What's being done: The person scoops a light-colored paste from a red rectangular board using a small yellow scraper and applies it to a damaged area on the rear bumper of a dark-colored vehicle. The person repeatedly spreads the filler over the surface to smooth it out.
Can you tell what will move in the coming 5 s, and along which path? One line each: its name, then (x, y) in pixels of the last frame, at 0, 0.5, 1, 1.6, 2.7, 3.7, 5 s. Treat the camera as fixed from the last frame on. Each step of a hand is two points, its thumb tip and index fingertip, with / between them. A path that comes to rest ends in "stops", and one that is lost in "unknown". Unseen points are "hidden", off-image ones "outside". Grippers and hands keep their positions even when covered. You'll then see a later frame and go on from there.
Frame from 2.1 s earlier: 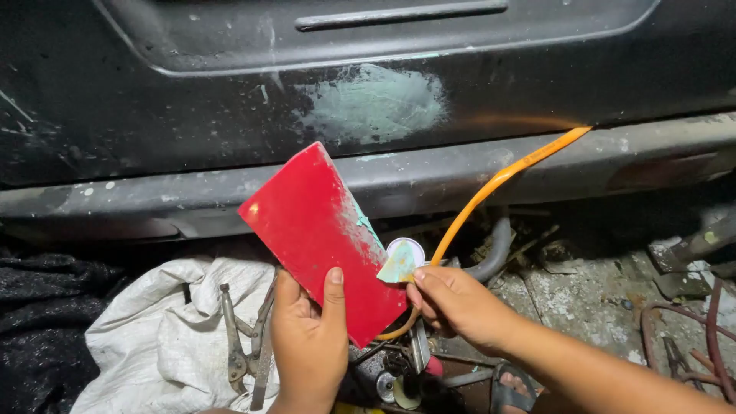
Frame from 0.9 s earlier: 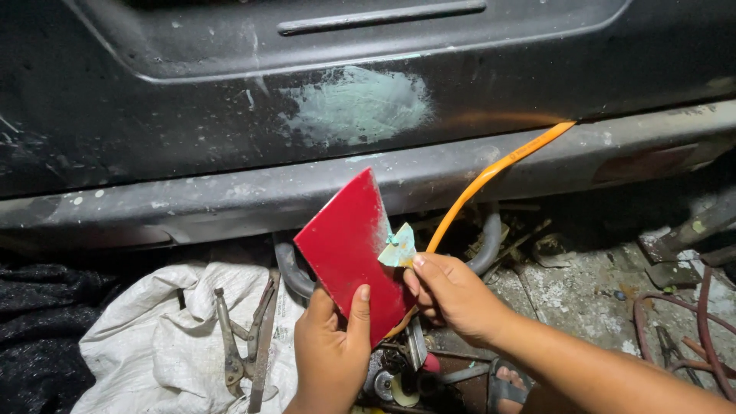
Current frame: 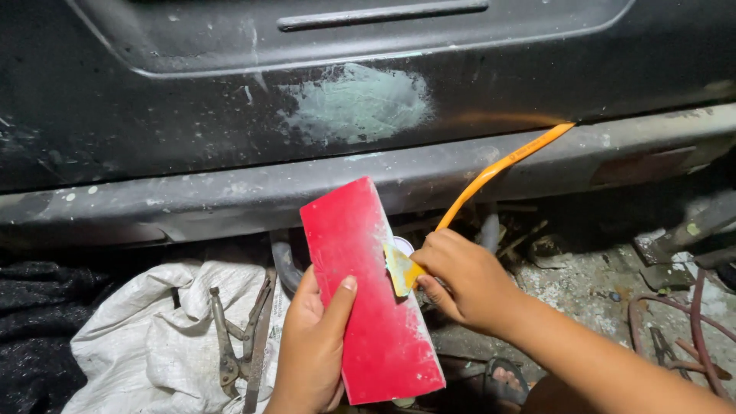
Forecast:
red rectangular board: (370, 292) (357, 291) (358, 301) (368, 307) (380, 316) (366, 309) (380, 312)
small yellow scraper: (403, 270) (398, 277) (403, 286) (410, 290) (416, 267) (426, 239) (408, 250)
left hand: (352, 276)/(356, 254) (330, 278)/(335, 253) (334, 280)/(347, 261) (353, 287)/(362, 262) (366, 295)/(380, 271) (354, 291)/(359, 267) (361, 290)/(371, 265)
right hand: (418, 278)/(413, 272) (410, 293)/(406, 284) (417, 296)/(411, 284) (430, 295)/(424, 277) (424, 279)/(412, 285) (445, 246)/(430, 280) (418, 271)/(409, 276)

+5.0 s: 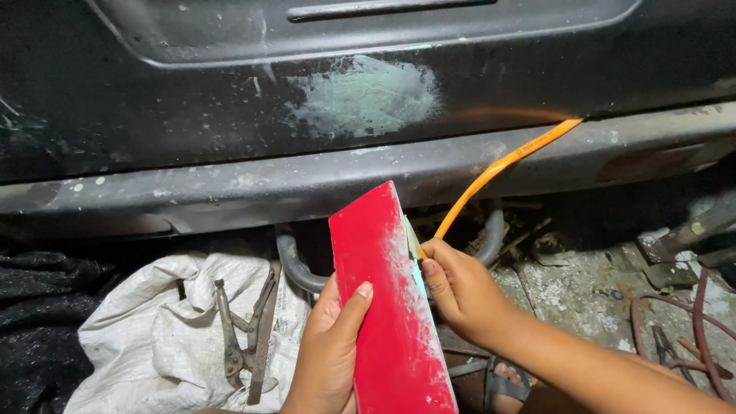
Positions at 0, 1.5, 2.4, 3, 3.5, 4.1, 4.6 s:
small yellow scraper: (415, 245) (430, 241) (438, 232) (434, 221) (415, 243) (439, 253) (416, 268)
left hand: (369, 283)/(378, 259) (372, 280)/(378, 261) (365, 277)/(373, 263) (382, 282)/(410, 287) (372, 278)/(399, 277) (373, 283)/(387, 267) (367, 282)/(378, 264)
right hand: (425, 266)/(416, 271) (452, 245)/(445, 282) (458, 235)/(461, 277) (452, 230)/(446, 265) (433, 252)/(428, 293) (459, 262)/(444, 278) (433, 282)/(424, 279)

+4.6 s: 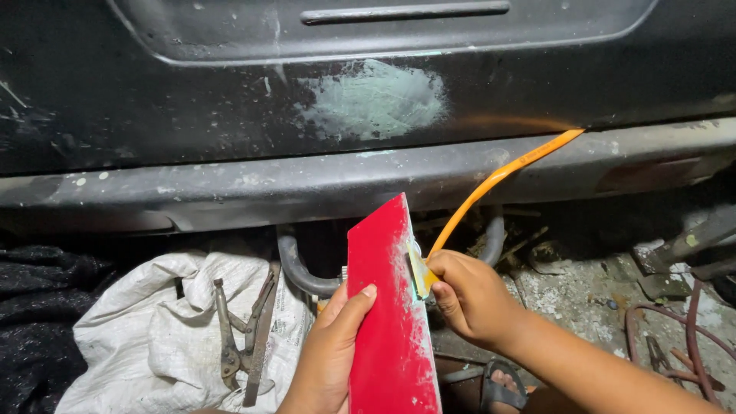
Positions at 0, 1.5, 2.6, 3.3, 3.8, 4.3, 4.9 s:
red rectangular board: (389, 315) (387, 305) (409, 317) (387, 305) (379, 306) (370, 299) (378, 309)
small yellow scraper: (421, 274) (426, 254) (444, 244) (454, 223) (431, 239) (413, 265) (430, 243)
left hand: (372, 286)/(382, 269) (368, 288)/(372, 259) (394, 299)/(408, 278) (375, 293)/(388, 268) (366, 288)/(375, 265) (358, 280)/(362, 259) (365, 282)/(372, 267)
right hand: (438, 287)/(428, 285) (434, 277)/(424, 280) (447, 269)/(438, 264) (464, 251)/(450, 263) (454, 247)/(443, 277) (433, 268)/(442, 303) (456, 251)/(442, 288)

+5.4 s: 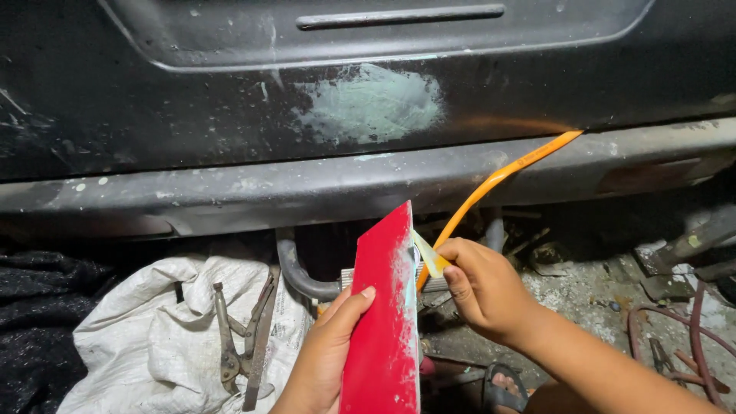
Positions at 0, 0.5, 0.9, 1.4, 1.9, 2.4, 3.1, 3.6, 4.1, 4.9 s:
red rectangular board: (383, 322) (390, 317) (396, 318) (395, 312) (382, 306) (393, 309) (390, 314) (397, 311) (390, 313) (375, 305)
small yellow scraper: (431, 258) (413, 255) (414, 261) (413, 276) (448, 241) (440, 229) (426, 283) (453, 242) (444, 232) (420, 262)
left hand: (376, 290)/(390, 285) (377, 294)/(399, 300) (388, 299)/(416, 313) (390, 293)/(393, 343) (376, 292)/(386, 305) (389, 295)/(406, 291) (371, 290)/(379, 272) (381, 290)/(389, 268) (381, 297)/(385, 281) (365, 289)/(370, 271)
right hand: (448, 272)/(430, 269) (421, 279)/(417, 279) (417, 284)/(412, 292) (413, 295)/(406, 299) (454, 265)/(433, 280) (454, 245)/(447, 279) (447, 289)/(459, 324) (473, 254)/(462, 274) (461, 241)/(457, 271) (436, 267)/(451, 297)

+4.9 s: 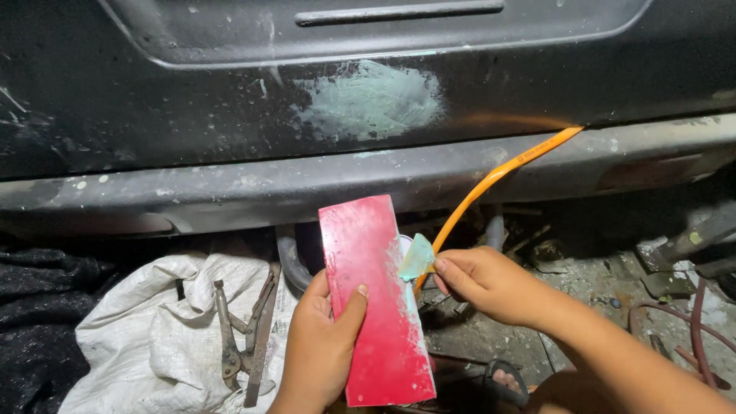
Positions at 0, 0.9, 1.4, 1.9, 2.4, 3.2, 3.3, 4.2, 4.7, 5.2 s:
small yellow scraper: (419, 260) (417, 246) (421, 250) (418, 262) (426, 239) (403, 275) (402, 280) (407, 293) (429, 266) (413, 266)
left hand: (364, 287)/(369, 269) (366, 283)/(374, 271) (362, 283)/(373, 268) (363, 287)/(375, 267) (366, 288)/(376, 267) (354, 285)/(358, 264) (348, 284)/(353, 264) (354, 287)/(366, 273) (347, 283)/(357, 258) (348, 287)/(359, 267)
right hand: (435, 265)/(450, 294) (434, 247)/(442, 288) (444, 255)/(448, 269) (432, 278)/(420, 267) (435, 268)/(428, 274) (417, 290)/(416, 287) (415, 295)/(416, 292) (415, 314)/(407, 308) (433, 285)/(420, 282) (426, 270)/(425, 269)

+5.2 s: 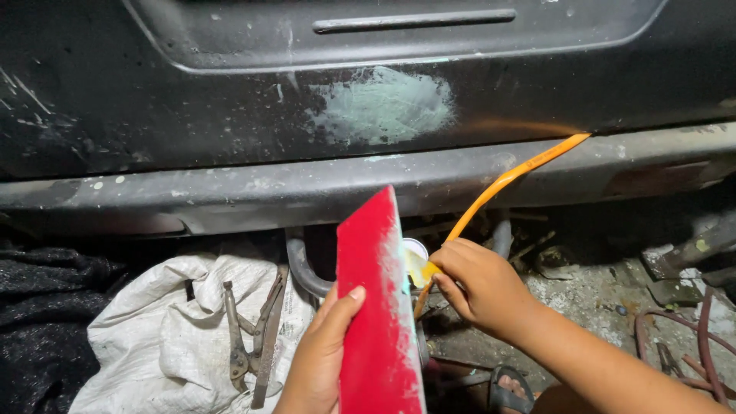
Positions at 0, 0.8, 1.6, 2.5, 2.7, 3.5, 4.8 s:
red rectangular board: (377, 308) (337, 250) (380, 265) (383, 293) (389, 298) (388, 300) (385, 305)
small yellow scraper: (421, 269) (407, 268) (422, 249) (427, 248) (418, 253) (419, 280) (447, 229)
left hand: (359, 289)/(368, 271) (345, 281)/(338, 257) (387, 301)/(388, 290) (364, 279)/(367, 262) (367, 282)/(375, 260) (368, 286)/(381, 263) (373, 284)/(387, 268)
right hand: (434, 274)/(433, 273) (424, 278)/(432, 315) (436, 261)/(443, 299) (448, 259)/(436, 265) (438, 264)/(428, 262) (423, 287)/(425, 292) (462, 237)/(462, 278)

